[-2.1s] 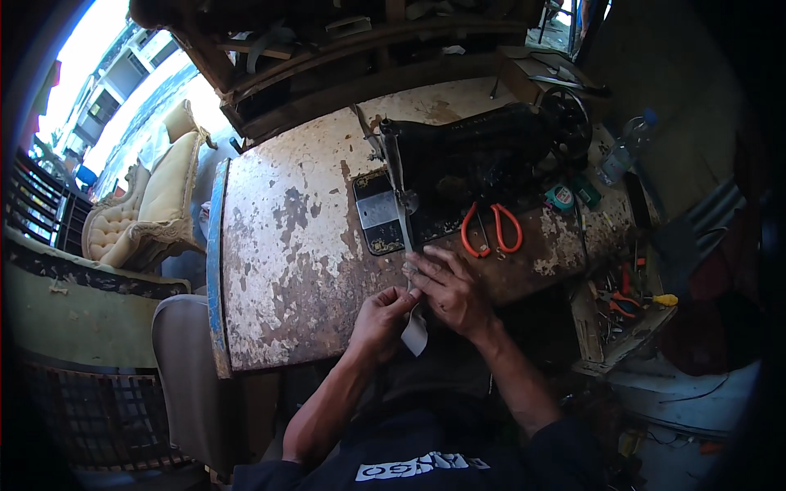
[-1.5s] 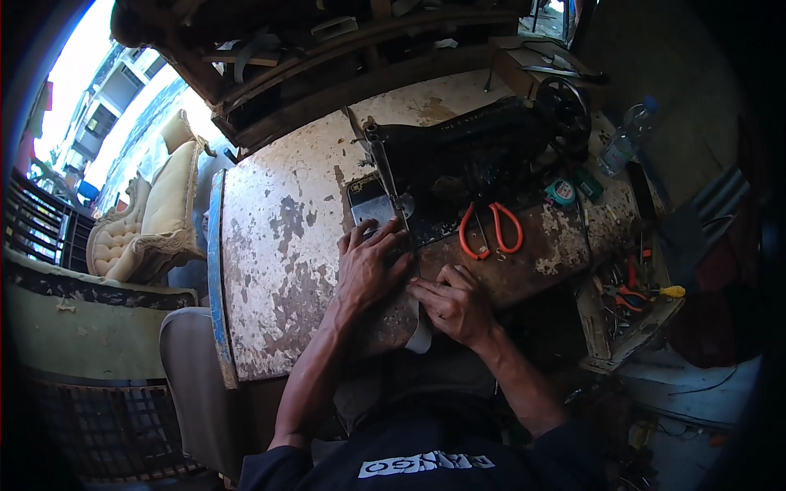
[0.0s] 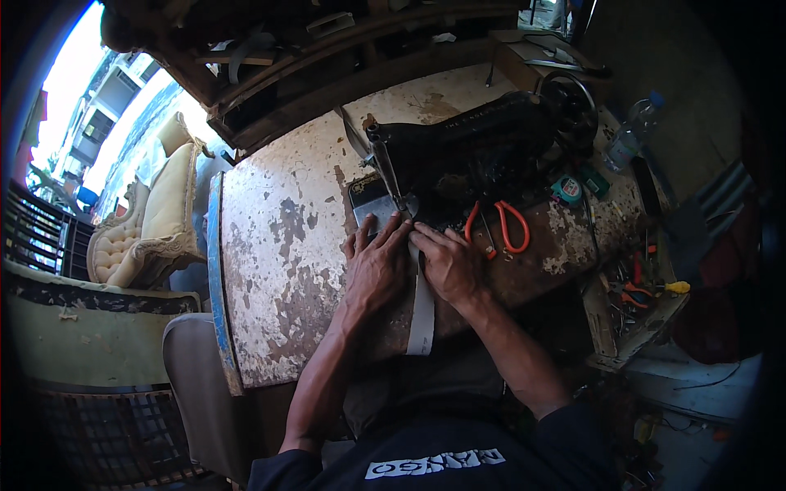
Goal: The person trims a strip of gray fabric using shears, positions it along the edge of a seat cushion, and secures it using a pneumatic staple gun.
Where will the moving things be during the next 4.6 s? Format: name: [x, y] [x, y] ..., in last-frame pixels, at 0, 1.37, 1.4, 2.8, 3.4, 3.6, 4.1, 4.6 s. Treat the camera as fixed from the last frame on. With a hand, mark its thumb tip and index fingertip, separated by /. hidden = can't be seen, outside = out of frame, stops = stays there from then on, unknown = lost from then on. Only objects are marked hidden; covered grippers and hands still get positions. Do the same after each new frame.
left hand: [400, 253]/[407, 221] [415, 301]/[423, 295] [420, 303]/[430, 300] [410, 255]/[406, 233] [402, 253]/[407, 229] [401, 252]/[407, 230] [394, 251]/[405, 224] [394, 243]/[402, 217]
right hand: [425, 246]/[413, 230] [448, 312]/[438, 301] [448, 306]/[439, 295] [437, 297]/[427, 287] [433, 286]/[425, 274] [432, 275]/[420, 264] [423, 251]/[412, 236] [425, 243]/[418, 227]

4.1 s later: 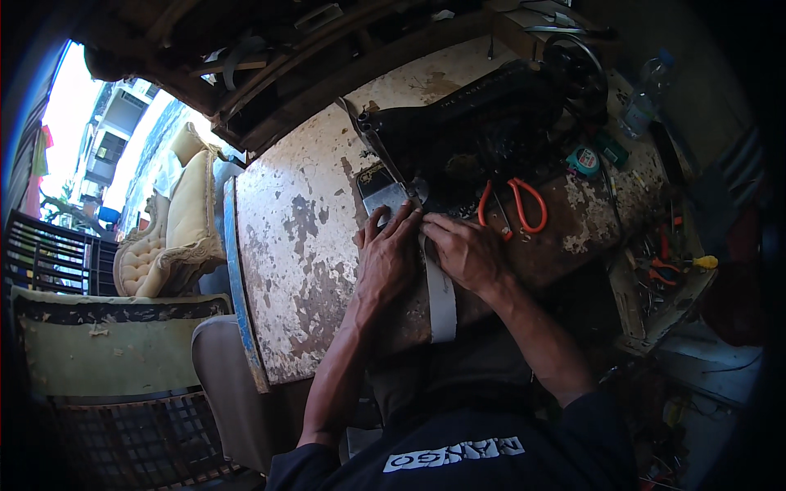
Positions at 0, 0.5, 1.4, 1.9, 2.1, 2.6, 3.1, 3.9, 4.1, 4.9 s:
gray fabric strip: [434, 264] [435, 261] [409, 245] [430, 256] [429, 261] [434, 260] [441, 248] [439, 257] [436, 261] [426, 270]
white piping cord: hidden hidden [419, 227] [440, 265] [436, 258] hidden hidden hidden hidden [438, 252]
left hand: [408, 238]/[417, 210] [407, 230]/[414, 203] [407, 250]/[397, 236] [431, 275]/[436, 275] [416, 264]/[431, 265] [432, 268]/[441, 274] [420, 242]/[424, 218] [421, 255]/[425, 219] [414, 248]/[419, 213] [416, 229]/[419, 198]
right hand: [437, 236]/[424, 222] [438, 228]/[430, 212] [425, 243]/[431, 240] [446, 302]/[444, 280] [440, 306]/[439, 286] [447, 257]/[427, 245] [456, 271]/[440, 261] [449, 256]/[438, 247] [447, 249]/[433, 238] [439, 264]/[449, 255]

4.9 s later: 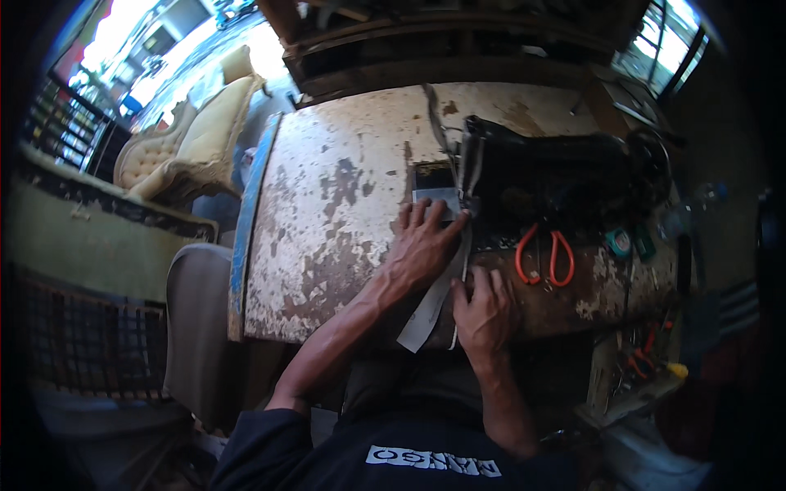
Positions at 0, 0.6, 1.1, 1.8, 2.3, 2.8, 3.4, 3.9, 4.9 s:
gray fabric strip: [445, 282] [464, 262] [457, 273] [461, 246] [459, 274] [460, 271] [459, 256] [455, 255] [465, 235]
white piping cord: [464, 270] [463, 298] [464, 285] [449, 338] [449, 334] [453, 334] [453, 316] [457, 287] [452, 331]
left hand: [451, 241]/[465, 213] [456, 262]/[451, 253] [450, 269]/[458, 271] [452, 273]/[449, 282] [451, 264]/[462, 241] [449, 260]/[461, 229] [450, 249]/[464, 218] [448, 240]/[463, 213] [456, 252]/[461, 258]
right hand: [461, 282]/[472, 277] [456, 298]/[466, 278] [456, 312]/[465, 292] [472, 281]/[461, 263] [473, 291]/[465, 272] [473, 273]/[468, 256] [476, 250]/[470, 232] [457, 285]/[465, 287] [464, 284]/[458, 271]

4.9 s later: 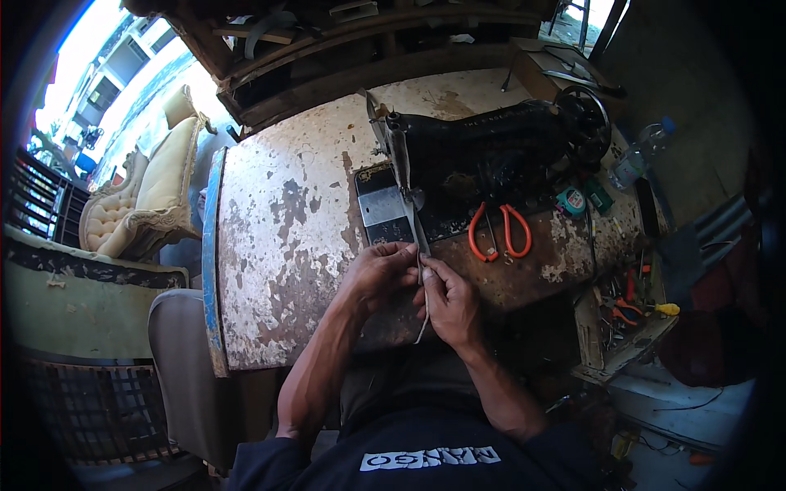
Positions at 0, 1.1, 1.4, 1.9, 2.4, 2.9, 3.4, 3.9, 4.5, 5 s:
gray fabric strip: [415, 227] [417, 233] [417, 235] [418, 234] [418, 234] [413, 223] [412, 217] [409, 209] [406, 201] [407, 200]
white piping cord: [424, 322] [417, 313] [414, 315] [412, 314] [414, 315] [416, 313] [413, 306] [409, 299] [406, 295] [401, 290]
left hand: [410, 245]/[417, 250] [410, 241]/[411, 224] [411, 241]/[411, 224] [415, 247]/[412, 222] [414, 246]/[412, 220] [415, 249]/[411, 219] [414, 252]/[415, 227] [403, 251]/[411, 222] [397, 246]/[408, 215] [397, 243]/[411, 212]
right hand: [423, 274]/[416, 262] [431, 276]/[414, 263] [427, 281]/[414, 266] [427, 286]/[419, 273] [431, 292]/[424, 280] [435, 288]/[425, 275] [431, 270]/[421, 261] [422, 255]/[415, 243] [423, 250]/[416, 232] [423, 250]/[419, 226]

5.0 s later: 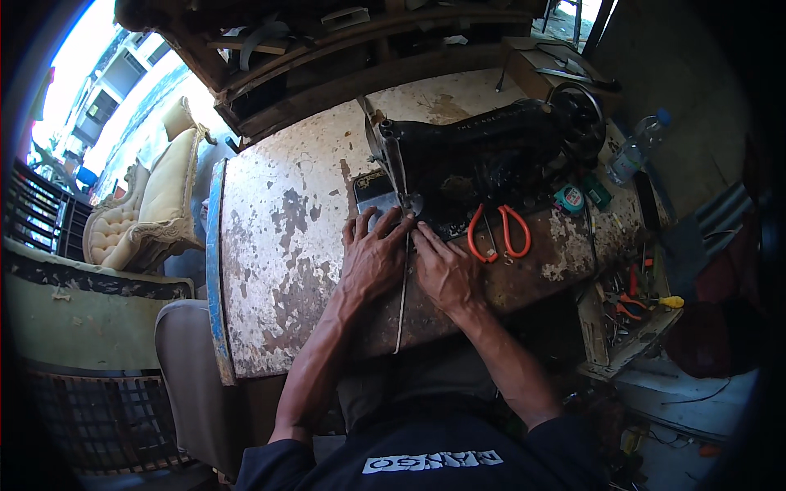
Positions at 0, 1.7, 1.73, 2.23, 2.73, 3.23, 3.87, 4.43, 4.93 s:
gray fabric strip: [405, 205] [312, 186] [311, 185] [304, 192] [292, 214] [271, 355] [305, 377] [289, 403] [249, 488]
white piping cord: [403, 295] [376, 298] [376, 298] [376, 298] [376, 298] hidden hidden hidden hidden
orange-handled shears: [496, 226] [453, 276] [437, 287] [395, 334] [389, 333] [436, 271] [442, 254] stops
left hand: [397, 248]/[410, 217] [320, 263]/[324, 261] [321, 263]/[324, 259] [333, 266]/[329, 262] [323, 302]/[324, 295] outside unknown
right hand: [424, 253]/[418, 231] [449, 294]/[449, 260] [441, 294]/[435, 271] [395, 318]/[384, 324] [383, 323]/[385, 320] [433, 279]/[448, 246] [309, 380]/[302, 370] [309, 400]/[311, 386] [291, 457]/[291, 444]

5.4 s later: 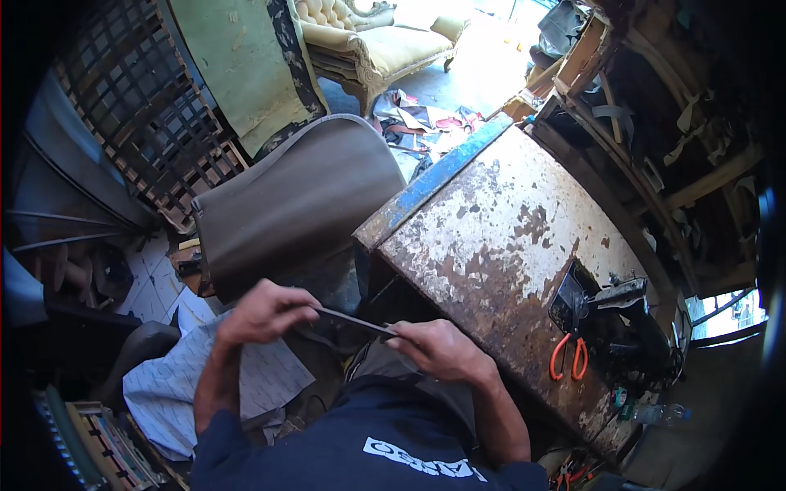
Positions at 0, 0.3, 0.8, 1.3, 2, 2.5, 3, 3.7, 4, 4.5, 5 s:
gray fabric strip: [354, 320] [329, 261] [299, 229] [297, 206] [303, 206] [295, 205] [295, 179] [436, 72] [465, 138] [408, 309] [553, 327]
gray vinyl upholstery panel: [298, 203] [298, 203] [298, 203] [298, 203] [298, 203] [298, 203] [297, 183] [474, 164] [521, 201] stops
yellow plastic stool: hidden hidden [386, 393] [386, 393] [386, 393] [386, 393] [386, 393] [386, 393] [386, 393] [386, 393] [431, 380]
left hand: [316, 321]/[320, 315] [266, 247]/[266, 244] [240, 204]/[235, 204] [250, 192]/[243, 196] [253, 185]/[247, 188] [241, 192]/[236, 191] [228, 192]/[225, 189] [307, 82]/[315, 98] [372, 139]/[400, 138] [395, 290]/[392, 279] [527, 346]/[536, 338]
right hand: [388, 344]/[390, 338] [394, 294]/[393, 284] [366, 253]/[367, 243] [367, 241]/[366, 226] [373, 243]/[374, 230] [358, 232]/[362, 222] [348, 175]/[354, 182] [533, 87]/[532, 95] [509, 206]/[513, 215] [395, 387]/[411, 388] [419, 388]/[414, 403]

